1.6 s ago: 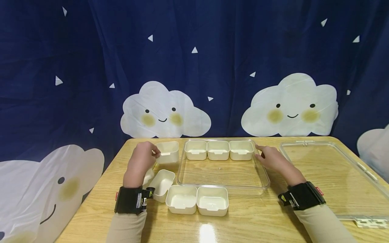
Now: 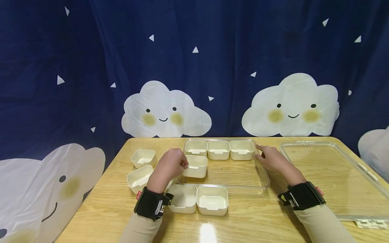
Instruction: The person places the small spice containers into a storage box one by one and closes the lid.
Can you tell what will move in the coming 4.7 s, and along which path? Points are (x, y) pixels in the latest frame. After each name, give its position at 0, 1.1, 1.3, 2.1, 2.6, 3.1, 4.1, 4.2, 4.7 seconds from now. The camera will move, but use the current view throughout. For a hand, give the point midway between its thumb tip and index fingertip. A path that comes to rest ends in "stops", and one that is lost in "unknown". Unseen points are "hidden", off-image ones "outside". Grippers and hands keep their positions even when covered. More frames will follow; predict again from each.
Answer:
small white spice container: (171, 182) (171, 182) (171, 182) (171, 182) (171, 182) (171, 182) (171, 182) (171, 182) (170, 193)
left hand: (188, 166) (187, 172) (186, 175) (187, 169) (189, 168) (189, 169) (184, 175) (180, 178) (173, 186)

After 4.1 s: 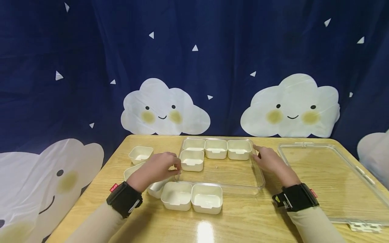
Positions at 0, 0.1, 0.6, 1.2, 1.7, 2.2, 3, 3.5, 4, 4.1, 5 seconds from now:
small white spice container: (157, 188) (157, 188) (159, 191) (162, 198) (163, 192) (159, 197) (153, 198) (159, 177) (179, 157) stops
small white spice container: (177, 196) (177, 196) (177, 196) (184, 196) stops
small white spice container: (207, 198) (207, 198) (207, 198) (214, 199) (218, 199) stops
left hand: (180, 173) (175, 176) (169, 183) (174, 185) (166, 175) (158, 180) (142, 191) (146, 171) (166, 152) (168, 152) (174, 151)

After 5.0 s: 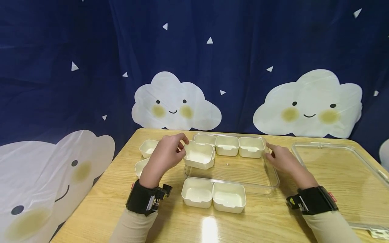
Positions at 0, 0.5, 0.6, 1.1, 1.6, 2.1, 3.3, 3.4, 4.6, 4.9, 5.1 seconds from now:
small white spice container: (199, 155) (190, 154) (192, 150) (190, 150) (190, 159) (188, 165) (196, 158) (197, 158) (200, 169) stops
left hand: (186, 147) (183, 142) (184, 141) (185, 138) (194, 145) (190, 154) (186, 149) (187, 149) (191, 159) stops

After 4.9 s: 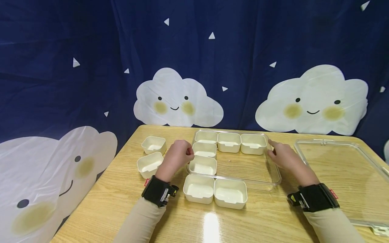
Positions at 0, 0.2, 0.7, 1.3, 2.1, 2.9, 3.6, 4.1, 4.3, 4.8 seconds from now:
left hand: (193, 156) (193, 157) (192, 158) (191, 158) (191, 157) (192, 156) (193, 155) (176, 145) (158, 145) (139, 167)

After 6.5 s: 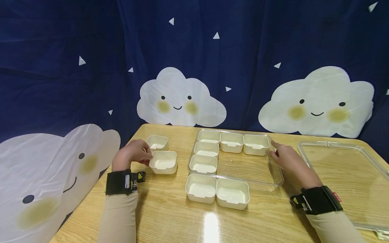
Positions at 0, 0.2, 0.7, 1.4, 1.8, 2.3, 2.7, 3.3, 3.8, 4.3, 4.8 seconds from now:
small white spice container: (163, 162) (165, 159) (174, 149) (201, 145) (213, 148) (226, 147) (234, 148) (233, 151) (232, 154) stops
left hand: (153, 159) (155, 156) (162, 146) (187, 143) (199, 144) (212, 143) (219, 143) (219, 146) (219, 147) stops

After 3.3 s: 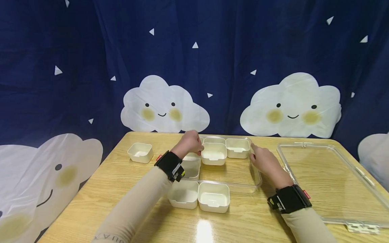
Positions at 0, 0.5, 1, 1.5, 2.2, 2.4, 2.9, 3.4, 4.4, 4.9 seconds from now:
left hand: (201, 150) (201, 151) (200, 152) (199, 152) (198, 153) (200, 154) (199, 154) (178, 139) (133, 152) (135, 154)

